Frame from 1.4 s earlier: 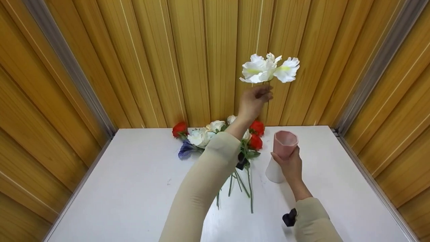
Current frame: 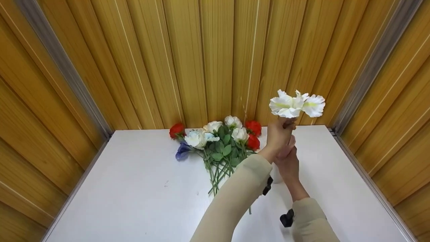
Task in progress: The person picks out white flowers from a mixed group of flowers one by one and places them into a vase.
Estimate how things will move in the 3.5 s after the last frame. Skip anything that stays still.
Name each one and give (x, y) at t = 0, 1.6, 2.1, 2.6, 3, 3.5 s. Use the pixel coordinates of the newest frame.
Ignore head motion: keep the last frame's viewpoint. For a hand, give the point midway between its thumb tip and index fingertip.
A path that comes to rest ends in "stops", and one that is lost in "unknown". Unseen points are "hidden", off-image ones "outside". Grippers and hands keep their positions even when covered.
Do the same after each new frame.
white iris with yellow center: (296, 106) (301, 128) (299, 134) (295, 133) (291, 136) (289, 137)
left hand: (299, 124) (298, 143) (294, 148) (291, 150) (287, 152) (274, 142)

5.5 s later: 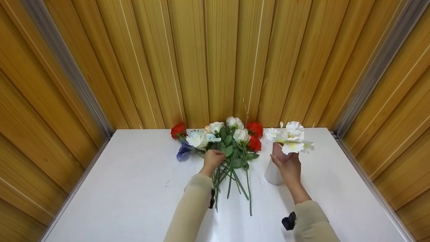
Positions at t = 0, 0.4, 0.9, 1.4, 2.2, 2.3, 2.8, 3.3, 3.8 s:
white rose with leafy stem: (216, 127) (216, 127) (215, 127) (215, 127) (215, 126) (215, 125) (218, 127) (218, 109) (228, 74)
left hand: (228, 157) (228, 156) (227, 159) (230, 161) (229, 153) (230, 152) (224, 154) (231, 148) (248, 125)

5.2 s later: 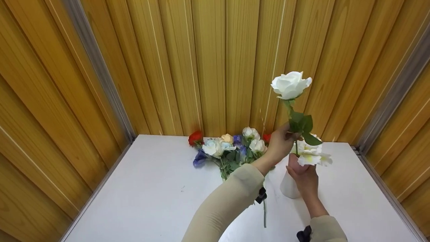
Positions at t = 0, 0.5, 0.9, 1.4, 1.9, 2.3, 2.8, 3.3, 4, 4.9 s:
white rose with leafy stem: (291, 85) (299, 97) (297, 107) (290, 114) (295, 110) (306, 111) (307, 121) (299, 126) (292, 126) (292, 126)
left hand: (304, 133) (305, 143) (305, 146) (303, 148) (306, 146) (308, 146) (306, 153) (300, 156) (291, 150) (246, 150)

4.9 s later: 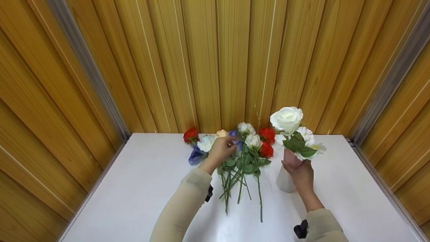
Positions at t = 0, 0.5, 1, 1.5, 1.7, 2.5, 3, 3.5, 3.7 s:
white iris with yellow center: (206, 143) (206, 143) (206, 143) (206, 143) (208, 143) (207, 142) (206, 129) (214, 116) (223, 110)
left hand: (241, 146) (229, 157) (221, 164) (223, 164) (222, 163) (220, 160) (219, 146) (231, 131) (238, 126)

